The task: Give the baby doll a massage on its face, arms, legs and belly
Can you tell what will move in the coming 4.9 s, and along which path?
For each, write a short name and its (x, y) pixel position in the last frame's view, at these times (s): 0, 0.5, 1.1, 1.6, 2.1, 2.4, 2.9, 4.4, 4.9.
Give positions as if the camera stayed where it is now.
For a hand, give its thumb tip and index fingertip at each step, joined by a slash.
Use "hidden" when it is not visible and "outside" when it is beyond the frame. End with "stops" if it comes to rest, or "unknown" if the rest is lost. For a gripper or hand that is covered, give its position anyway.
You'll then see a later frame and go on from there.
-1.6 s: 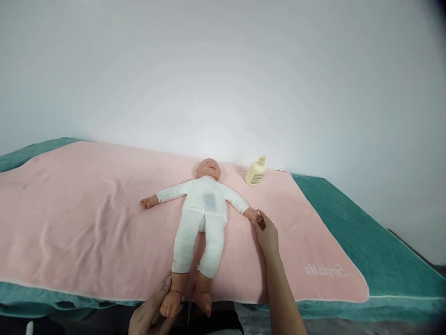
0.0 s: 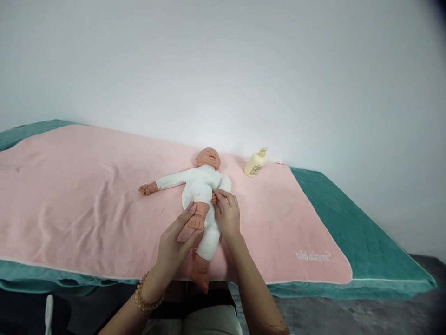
left hand: (198, 229)/(194, 207) (184, 261)/(181, 239) (168, 278)/(168, 260) (171, 273)/(169, 256) (192, 234)/(189, 212) (198, 224)/(194, 205) (190, 242)/(185, 219) (146, 260)/(148, 243) (140, 232)/(147, 220)
right hand: (217, 200)/(213, 190) (242, 195)/(245, 188) (257, 203)/(256, 199) (254, 200)/(258, 196) (230, 199)/(229, 188) (216, 202)/(211, 190) (230, 200)/(227, 187) unknown

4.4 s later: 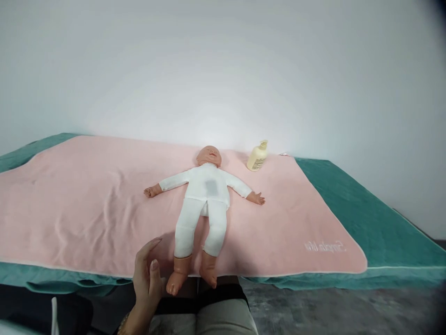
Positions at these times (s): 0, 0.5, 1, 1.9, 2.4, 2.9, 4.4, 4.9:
left hand: (155, 258)/(156, 243) (147, 232)/(153, 221) (160, 194)/(152, 188) (160, 179)/(151, 174) (192, 179)/(191, 170) (200, 191)/(202, 186) (155, 177)/(149, 173) (167, 172)/(163, 171)

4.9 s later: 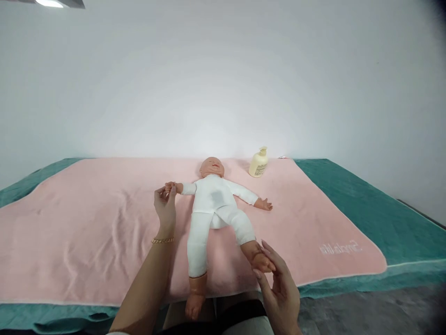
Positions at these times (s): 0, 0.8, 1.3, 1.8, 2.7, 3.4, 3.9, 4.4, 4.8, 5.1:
left hand: (173, 188)/(169, 187) (206, 206)/(210, 202) (187, 193)/(181, 187) (160, 196)/(158, 196) (180, 191)/(175, 184) (202, 205)/(208, 200) (183, 193)/(177, 186) (160, 196)/(159, 194) stops
right hand: (257, 267)/(262, 248) (243, 238)/(248, 223) (253, 272)/(255, 254) (244, 294)/(241, 283) (258, 270)/(261, 253) (239, 222)/(242, 208) (237, 246)/(238, 226) (237, 285)/(234, 262) (233, 294)/(229, 271) (233, 294)/(229, 274)

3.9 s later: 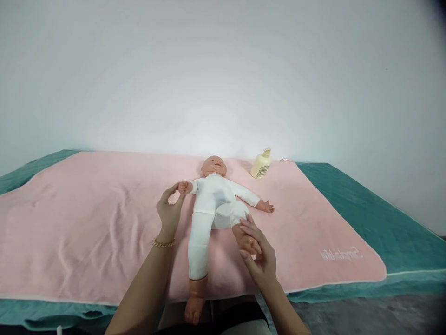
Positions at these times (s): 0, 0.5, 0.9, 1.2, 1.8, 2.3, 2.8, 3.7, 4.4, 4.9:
left hand: (185, 191)/(179, 185) (160, 194)/(159, 191) (161, 194)/(160, 193) (159, 196)/(160, 193) (177, 188)/(172, 183) (200, 199)/(199, 192) (203, 205)/(209, 200) (163, 188)/(161, 187) (161, 196)/(159, 192) (161, 191)/(156, 188)
right hand: (241, 250)/(242, 228) (239, 290)/(236, 266) (234, 297)/(230, 275) (233, 297)/(230, 277) (252, 288)/(252, 276) (257, 256)/(261, 242) (247, 235)/(249, 223) (256, 271)/(255, 256) (241, 296)/(240, 285) (247, 294)/(244, 283)

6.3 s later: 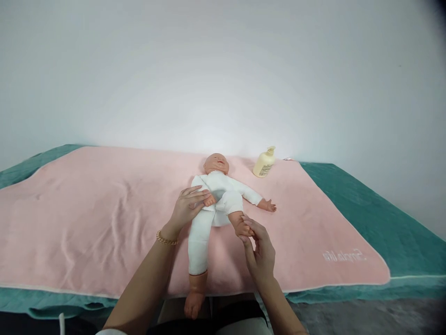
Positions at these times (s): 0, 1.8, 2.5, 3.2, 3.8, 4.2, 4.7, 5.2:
left hand: (205, 201)/(210, 196) (157, 187)/(161, 186) (204, 202)/(204, 192) (194, 192)/(190, 183) (160, 186)/(162, 183) (162, 191)/(162, 189) (167, 183)/(166, 181) (202, 200)/(201, 191)
right hand: (246, 234)/(245, 223) (244, 290)/(246, 281) (249, 238)/(254, 221) (249, 247)/(253, 228) (242, 291)/(241, 272) (240, 290)/(238, 272) (257, 290)/(255, 268) (250, 247)/(250, 227)

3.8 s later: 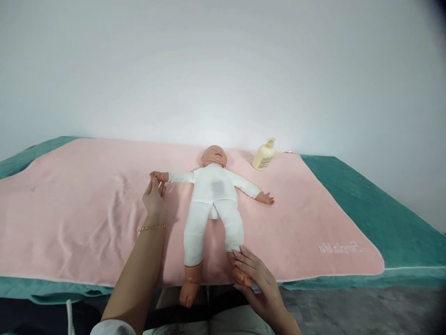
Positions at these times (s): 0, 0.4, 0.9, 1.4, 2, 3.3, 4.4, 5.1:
left hand: (155, 178)/(158, 176) (159, 184)/(158, 181) (162, 175)/(161, 173) (198, 192)/(197, 183) (204, 198)/(207, 190) (156, 180)/(157, 178) (158, 184)/(161, 179) (161, 186)/(164, 182)
right hand: (237, 281)/(236, 263) (235, 280)/(233, 263) (251, 280)/(250, 260) (245, 240)/(245, 220) (237, 222)/(237, 206) (241, 278)/(238, 260) (236, 285)/(233, 272) (240, 311)/(243, 280)

